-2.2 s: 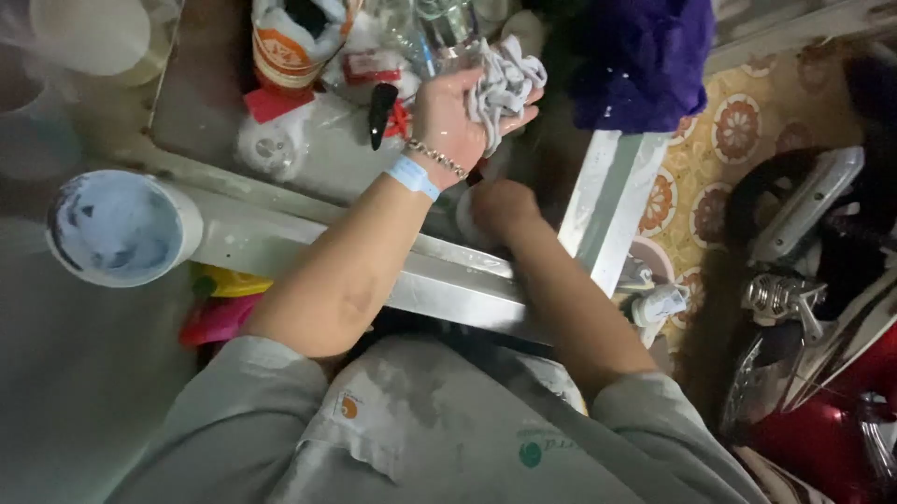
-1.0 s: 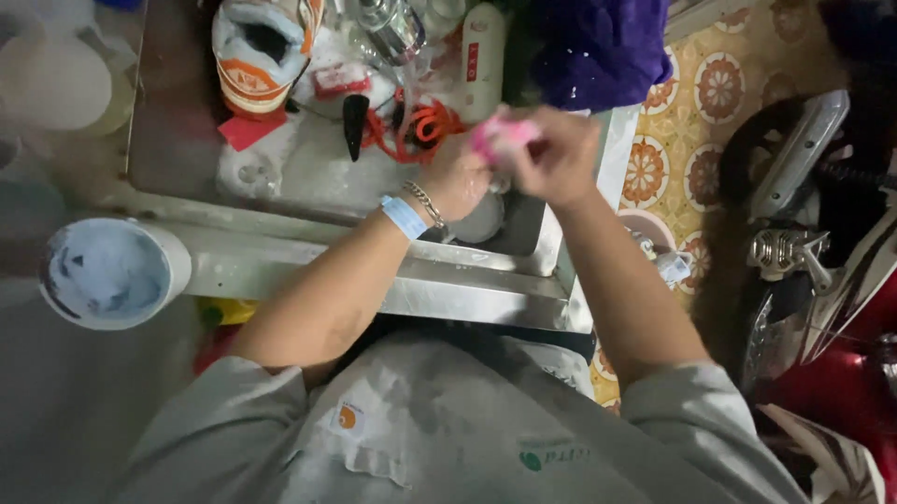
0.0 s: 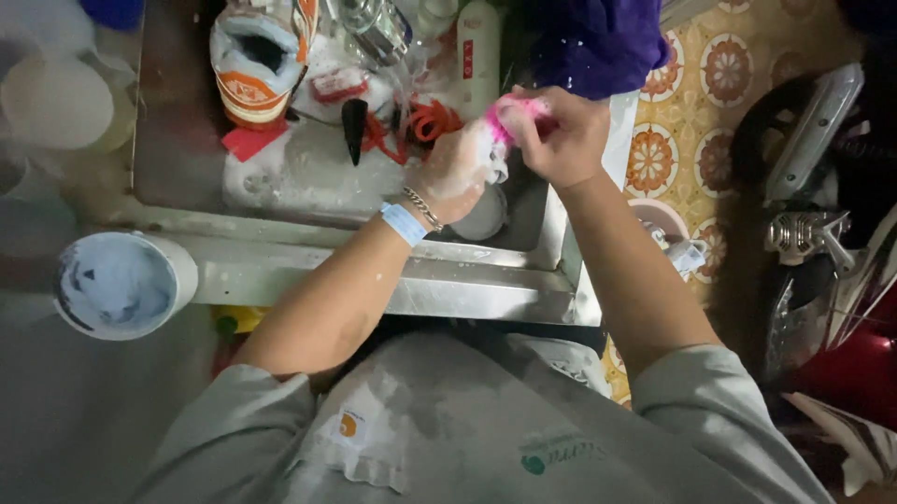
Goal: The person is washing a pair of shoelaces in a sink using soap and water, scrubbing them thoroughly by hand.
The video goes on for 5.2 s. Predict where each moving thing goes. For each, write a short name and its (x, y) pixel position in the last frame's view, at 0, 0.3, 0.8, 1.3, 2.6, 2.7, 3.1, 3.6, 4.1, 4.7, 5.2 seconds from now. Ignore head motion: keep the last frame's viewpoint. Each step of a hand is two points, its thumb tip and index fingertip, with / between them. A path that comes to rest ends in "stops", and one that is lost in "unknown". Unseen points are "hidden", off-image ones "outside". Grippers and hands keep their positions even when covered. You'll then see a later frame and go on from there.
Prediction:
white shoelaces: (491, 151) (496, 151) (463, 144) (467, 114) (471, 140) (456, 106) (450, 114) (444, 105) (410, 85) (414, 105) (438, 77)
pink scrub brush: (513, 115) (517, 111) (499, 118) (464, 145) (498, 114) (465, 142) (462, 165) (452, 157) (471, 131) (467, 108) (487, 74)
left hand: (507, 168)/(512, 145) (506, 166)/(514, 139) (494, 159)/(503, 124) (420, 90)/(499, 111) (420, 97)/(493, 102) (416, 89)/(473, 99) (432, 122)/(424, 97) (395, 92)/(443, 99) (349, 48)/(404, 46) (384, 80)/(404, 85) (404, 63)/(446, 40)
right hand: (506, 105)/(518, 117) (500, 112)/(512, 129) (488, 112)/(498, 137) (472, 132)/(480, 162) (500, 116)/(506, 122) (458, 120)/(475, 139) (458, 146)/(464, 159) (468, 142)/(478, 169) (483, 93)/(477, 106) (485, 71)/(476, 77) (461, 84)/(478, 39)

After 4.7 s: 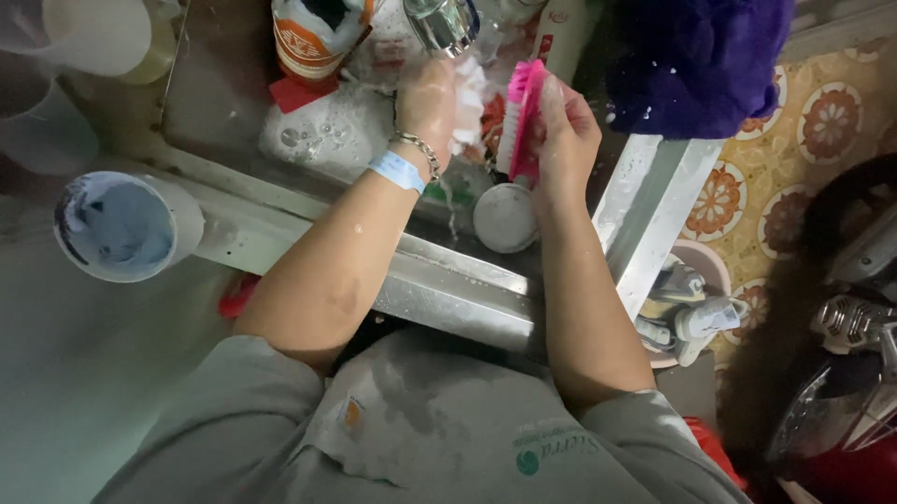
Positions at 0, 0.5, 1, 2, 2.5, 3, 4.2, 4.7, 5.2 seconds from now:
white shoelaces: (467, 101) (497, 80) (557, 93) (472, 80) (506, 74) (514, 102) (535, 159) (529, 137) (525, 176)
pink scrub brush: (521, 119) (552, 91) (524, 100) (523, 160) (494, 220) (597, 165) (548, 165) (511, 189) (554, 149)
left hand: (441, 66)/(461, 76) (463, 56)/(517, 40) (476, 50)/(470, 69) (449, 46)/(494, 40) (514, 104)/(507, 39) (549, 115)/(543, 107) (530, 180)/(530, 181) stops
right hand: (551, 84)/(541, 86) (519, 95)/(552, 48) (603, 74)/(556, 78) (531, 164)/(529, 163) (513, 247)/(510, 246) (595, 175)/(613, 143) (519, 161)/(539, 158) (518, 170)/(520, 172) (542, 140)/(549, 155)

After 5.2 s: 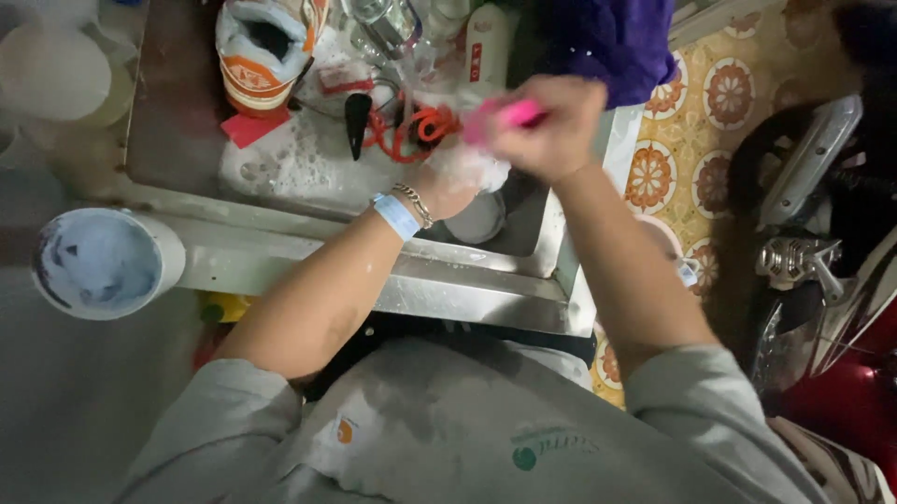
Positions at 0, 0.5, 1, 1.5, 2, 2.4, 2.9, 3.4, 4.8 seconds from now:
white shoelaces: (479, 165) (477, 163) (444, 138) (463, 119) (453, 161) (448, 134) (459, 130) (461, 117) hidden
pink scrub brush: (502, 118) (516, 109) (488, 153) (474, 163) (498, 131) (479, 161) (456, 174) (516, 87) (464, 203)
left hand: (488, 167)/(490, 171) (484, 173)/(487, 178) (487, 176)/(492, 181) (487, 174)/(493, 180) (475, 172)/(475, 183) (482, 163)/(481, 182) (483, 147)/(485, 159) (460, 131)/(462, 133) (428, 84)/(427, 49)
right hand: (490, 111)/(498, 125) (480, 111)/(505, 120) (457, 164)/(479, 151) (468, 143)/(476, 145) (491, 123)/(500, 133) (460, 154)/(475, 153) (445, 166)/(456, 152) (499, 80)/(521, 97) (428, 46)/(415, 31)

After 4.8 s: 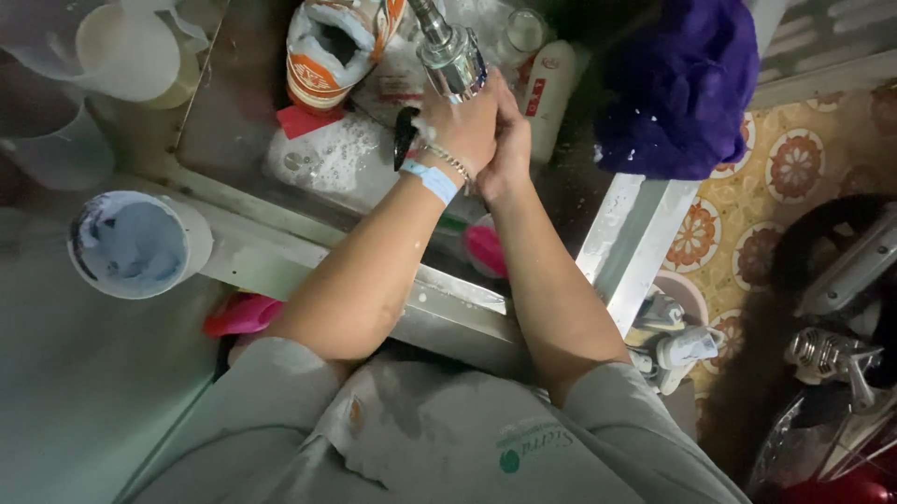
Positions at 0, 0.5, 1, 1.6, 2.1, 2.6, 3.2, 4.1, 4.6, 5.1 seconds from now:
white shoelaces: hidden (455, 123) (585, 157) (468, 143) (485, 125) (489, 118) (520, 125) (530, 152) (529, 141) (530, 165)
pink scrub brush: (486, 248) (486, 248) (486, 248) (486, 248) (486, 248) (488, 245) (515, 231) (586, 196) (531, 211) (551, 202)
left hand: (483, 122)/(489, 88) (387, 68)/(389, 43) (474, 98)/(442, 142) (489, 120)/(463, 114) (475, 91)/(494, 102) (453, 82)/(516, 83) (514, 95)/(536, 84) (542, 152)/(562, 163) (536, 146)/(536, 164) (536, 184)/(535, 203)
right hand: (491, 88)/(482, 69) (475, 100)/(469, 114) (684, 121)/(623, 164) (469, 121)/(453, 103) (497, 99)/(490, 117) (475, 261)/(497, 240) (483, 254)/(494, 263) (557, 208)/(589, 174) (515, 205)/(532, 194) (534, 204)/(558, 200)

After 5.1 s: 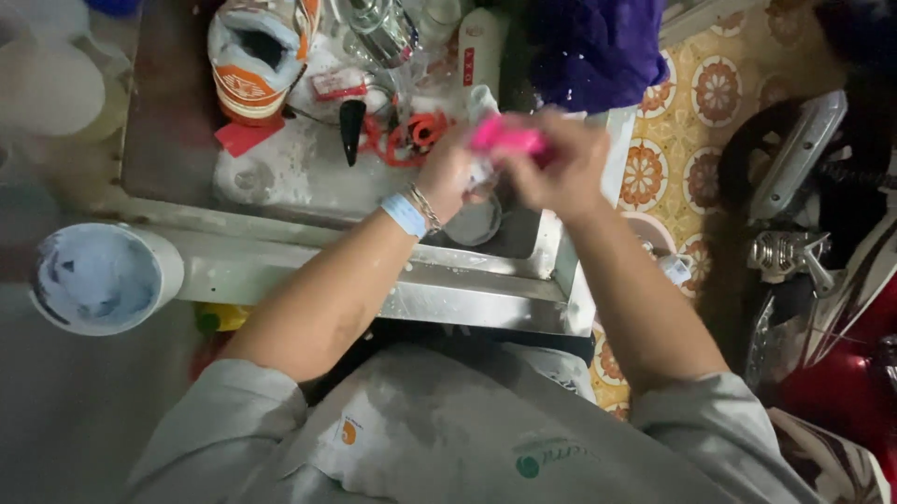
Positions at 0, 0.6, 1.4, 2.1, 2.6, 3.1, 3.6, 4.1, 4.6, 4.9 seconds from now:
white shoelaces: (481, 126) (486, 119) (505, 184) (481, 146) (483, 136) (471, 160) (441, 117) (428, 78) (453, 88) (453, 110)
pink scrub brush: (507, 140) (485, 167) (528, 134) (484, 179) (487, 171) (516, 129) (510, 122) (476, 211) (506, 162) (522, 119)
left hand: (490, 144)/(494, 162) (499, 144)/(497, 155) (503, 184)/(500, 185) (496, 196)/(514, 196) (497, 179)/(514, 178) (488, 165)/(500, 162) (462, 124)/(467, 120) (426, 78)/(422, 81) (423, 69)/(457, 69) (488, 131)/(496, 113)
right hand: (492, 148)/(514, 141) (462, 174)/(477, 156) (501, 134)/(520, 133) (466, 185)/(481, 162) (453, 170)/(479, 159) (487, 139)/(506, 134) (489, 122)/(512, 128) (493, 220)/(490, 222) (506, 166)/(515, 171) (517, 131)/(531, 104)

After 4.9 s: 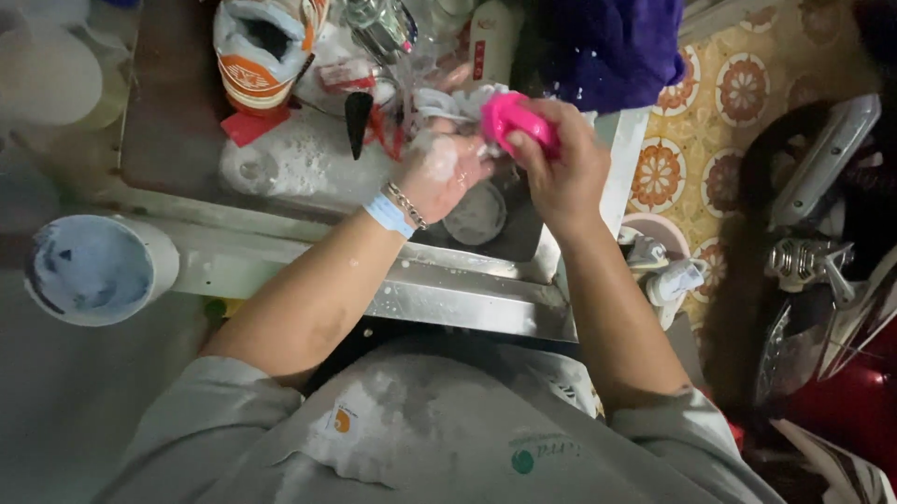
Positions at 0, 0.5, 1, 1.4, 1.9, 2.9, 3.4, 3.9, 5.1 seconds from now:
white shoelaces: (451, 109) (485, 122) (481, 130) (457, 143) (476, 132) (477, 155) (452, 123) (450, 115) (415, 75)
pink scrub brush: (519, 123) (560, 117) (508, 146) (494, 163) (465, 183) (519, 127) (478, 159) (443, 183) (484, 105)
left hand: (487, 132)/(496, 114) (501, 140)/(497, 111) (495, 165)/(485, 172) (497, 168)/(476, 181) (484, 170)/(466, 182) (477, 149)/(478, 156) (460, 135)/(469, 137) (449, 130)/(465, 125) (406, 71)/(414, 73)
right hand: (515, 134)/(531, 106) (564, 106)/(566, 108) (496, 158)/(514, 142) (462, 180)/(481, 154) (455, 177)/(466, 175) (483, 140)/(500, 134) (469, 181)/(461, 180) (427, 187)/(447, 174) (482, 125)/(489, 73)

